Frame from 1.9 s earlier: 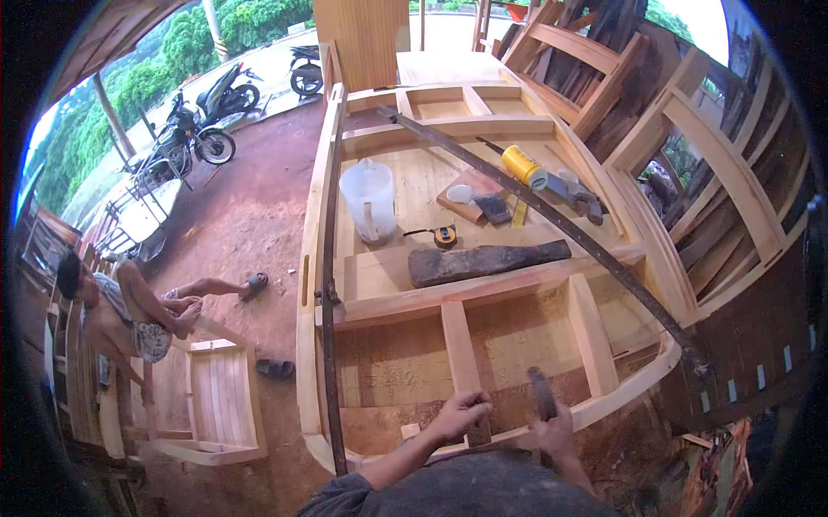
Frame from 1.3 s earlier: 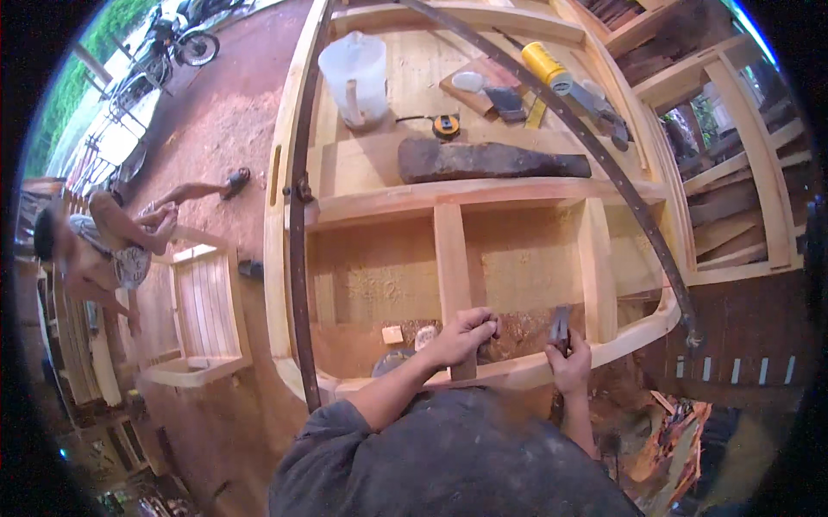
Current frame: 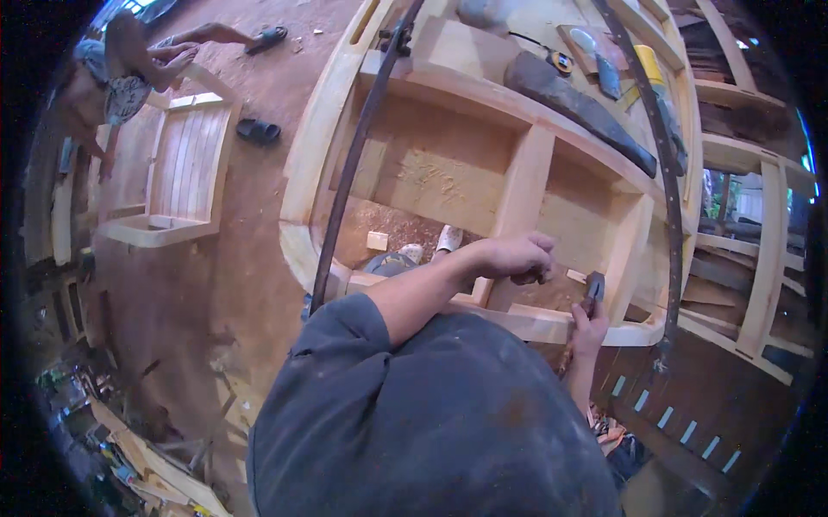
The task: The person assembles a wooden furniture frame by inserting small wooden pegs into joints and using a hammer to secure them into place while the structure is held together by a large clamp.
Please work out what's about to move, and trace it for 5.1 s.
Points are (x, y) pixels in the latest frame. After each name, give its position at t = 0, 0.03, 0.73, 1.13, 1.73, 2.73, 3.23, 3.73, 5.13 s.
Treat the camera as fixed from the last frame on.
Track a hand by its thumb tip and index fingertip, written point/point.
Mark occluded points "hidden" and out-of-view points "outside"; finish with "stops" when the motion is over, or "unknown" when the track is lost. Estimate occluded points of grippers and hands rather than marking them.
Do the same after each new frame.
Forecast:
bunch of thin wooden pegs: (538, 273) (538, 272) (544, 272) (553, 274) (499, 201) (518, 193) (496, 252) (470, 284) (471, 300)
left hand: (546, 265)/(548, 270) (546, 265)/(548, 270) (561, 269)/(547, 268) (560, 274)/(544, 272) (502, 186)/(509, 185) (512, 177)/(510, 181) (489, 242)/(487, 237) (456, 282)/(455, 273) (472, 314)/(469, 311)

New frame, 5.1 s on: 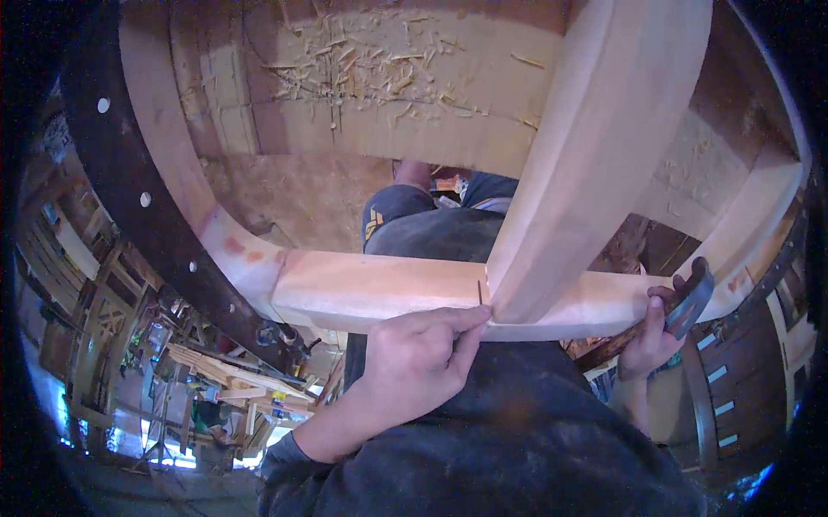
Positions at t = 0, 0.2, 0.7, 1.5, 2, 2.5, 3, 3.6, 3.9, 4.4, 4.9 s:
claw hammer: (670, 314) (670, 315) (670, 317) (673, 313) (662, 313) (660, 306) (661, 293) (675, 306) (675, 293) (665, 297) (664, 292)
bunch of thin wooden pegs: (480, 296) (483, 295) (484, 294) (483, 290) (484, 297) (480, 311) (425, 191) (460, 156) (468, 141) (435, 131) (415, 126)
left hand: (477, 323)/(470, 324) (479, 326)/(471, 326) (480, 330)/(480, 315) (478, 323)/(475, 318) (481, 326)/(482, 314) (475, 311)/(475, 299) (462, 135)/(470, 151) (493, 68)/(465, 113) (493, 58)/(478, 98) (445, 55)/(453, 88) (418, 55)/(430, 84)

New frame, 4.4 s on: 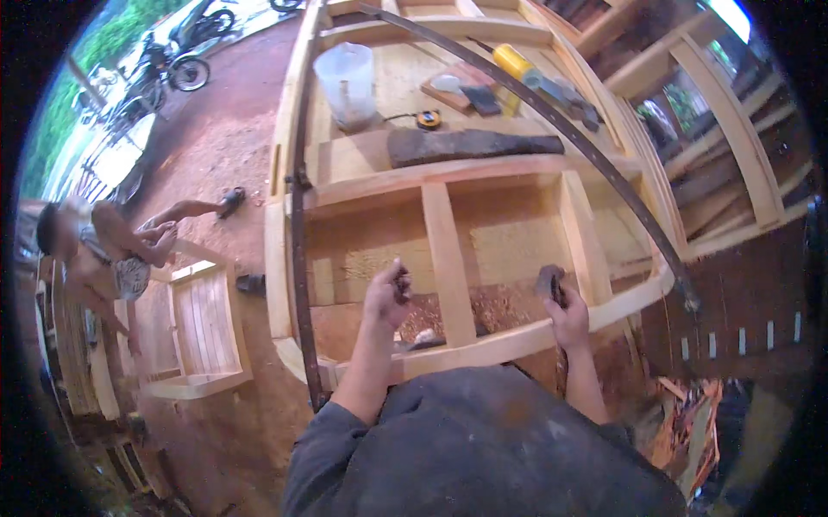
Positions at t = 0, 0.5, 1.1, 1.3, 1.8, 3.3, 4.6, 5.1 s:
claw hammer: (559, 302) (557, 302) (554, 301) (555, 301) (557, 302) (547, 310) (622, 422) (625, 444)
bunch of thin wooden pegs: (400, 283) (393, 285) (397, 283) (407, 287) (421, 284) (429, 279) (635, 282) (637, 281)
left hand: (395, 256)/(400, 265) (389, 259)/(394, 268) (395, 256)/(397, 273) (408, 262)/(405, 281) (428, 269)/(426, 285) (450, 264)/(442, 280) (641, 268)/(643, 269) (641, 270)/(639, 262)
right hand: (546, 297)/(549, 284) (547, 298)/(553, 285) (543, 300)/(553, 285) (544, 299)/(553, 284) (547, 299)/(552, 285) (556, 332)/(561, 320) (624, 419)/(620, 423) (621, 439)/(617, 444)

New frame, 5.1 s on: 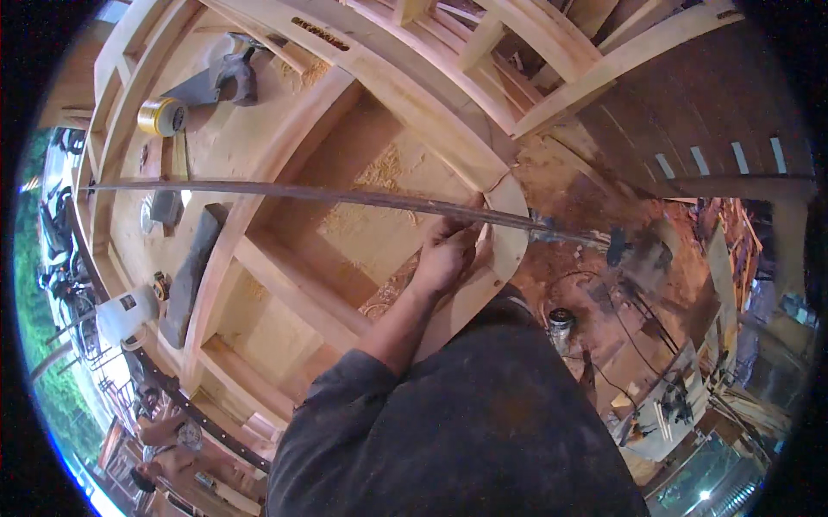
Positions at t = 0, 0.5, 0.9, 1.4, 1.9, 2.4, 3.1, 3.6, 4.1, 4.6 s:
claw hammer: (587, 375) (581, 356) (570, 348) (575, 334) (577, 307) (570, 309) (584, 304) (580, 308) (595, 315) (584, 366)
bunch of thin wooden pegs: (471, 246) hidden hidden hidden hidden (498, 170) hidden hidden hidden hidden
left hand: (470, 225)/(471, 198) (443, 231)/(460, 215) (463, 195)/(495, 174) (454, 209)/(453, 216) (462, 158)/(479, 154) (496, 162)/(493, 170) (486, 176)/(488, 174) (483, 171)/(484, 171) (485, 174)/(484, 177) (498, 153)/(499, 158)
right hand: (582, 369)/(575, 378) (588, 343)/(583, 354) (574, 334)/(569, 343) (577, 315)/(573, 323) (578, 285)/(574, 292) (567, 292)/(567, 300) (580, 280)/(577, 287) (575, 287)/(572, 295) (593, 292)/(592, 292) (589, 353)/(583, 355)

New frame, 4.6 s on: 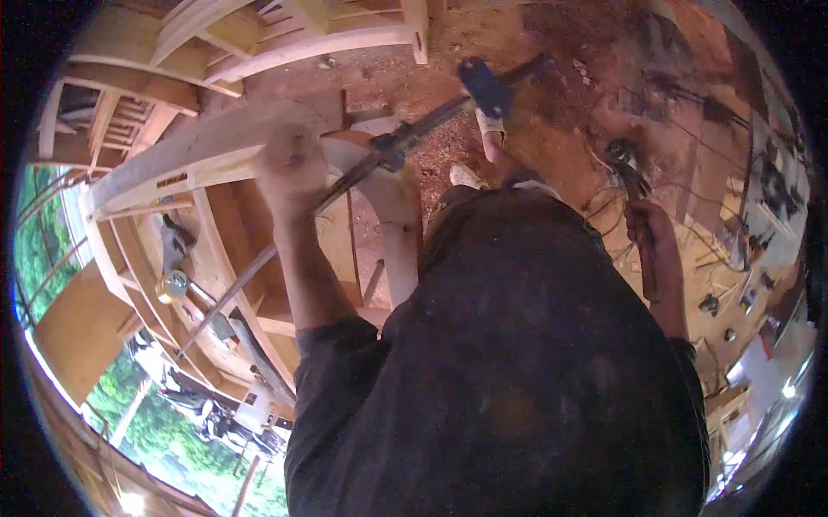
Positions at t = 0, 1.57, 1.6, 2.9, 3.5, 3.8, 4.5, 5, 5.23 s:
claw hammer: (639, 213) (539, 251) (551, 249) (564, 103) (466, 106) (437, 13) (643, 104) (596, 54) (535, 5)
left hand: (297, 138)/(306, 136) (372, 167)/(399, 162) (373, 168)/(397, 162) (394, 192)/(401, 186) (398, 190)/(405, 184) (397, 191)/(400, 187) (310, 239)/(314, 233) (360, 124)/(357, 134) outside
right hand: (637, 195)/(632, 200) (526, 237)/(523, 240) (541, 237)/(536, 237) (458, 30)/(472, 44) (444, 82)/(457, 89) outside/(408, 12) (610, 87)/(611, 82) (565, 48)/(565, 44) (544, 18)/(543, 14)

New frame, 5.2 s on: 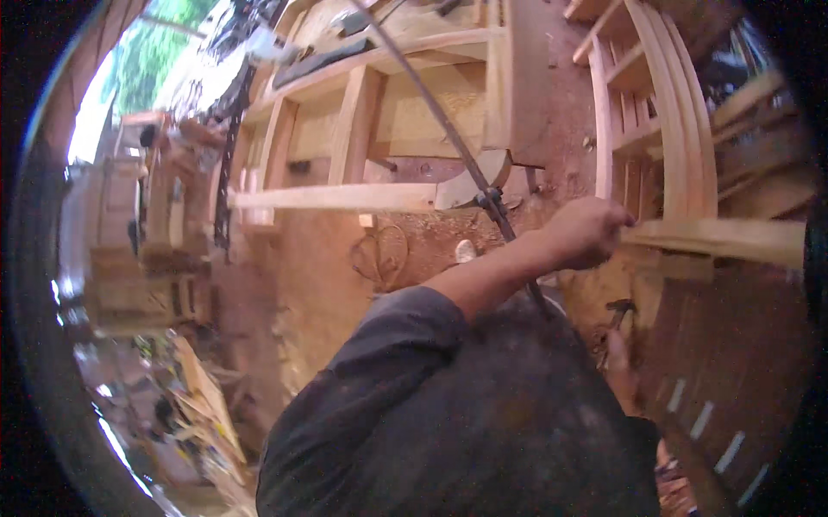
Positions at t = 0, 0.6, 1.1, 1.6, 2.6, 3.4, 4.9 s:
claw hammer: (612, 333) (614, 310) (614, 269) hidden hidden (519, 232) (531, 220)
bunch of thin wooden pegs: hidden hidden hidden hidden hidden (415, 348) (418, 365)
left hand: (608, 231)/(625, 219) (425, 268)/(427, 281) (457, 296)/(448, 292) (384, 301)/(391, 301) (445, 390)/(453, 389) (425, 349)/(430, 353) (423, 369)/(428, 371)
right hand: (600, 338)/(604, 338) (580, 315)/(588, 313) (590, 289)/(598, 269) (329, 511)/(310, 498) outside/(287, 514) (486, 210)/(517, 169) (497, 192)/(524, 168)

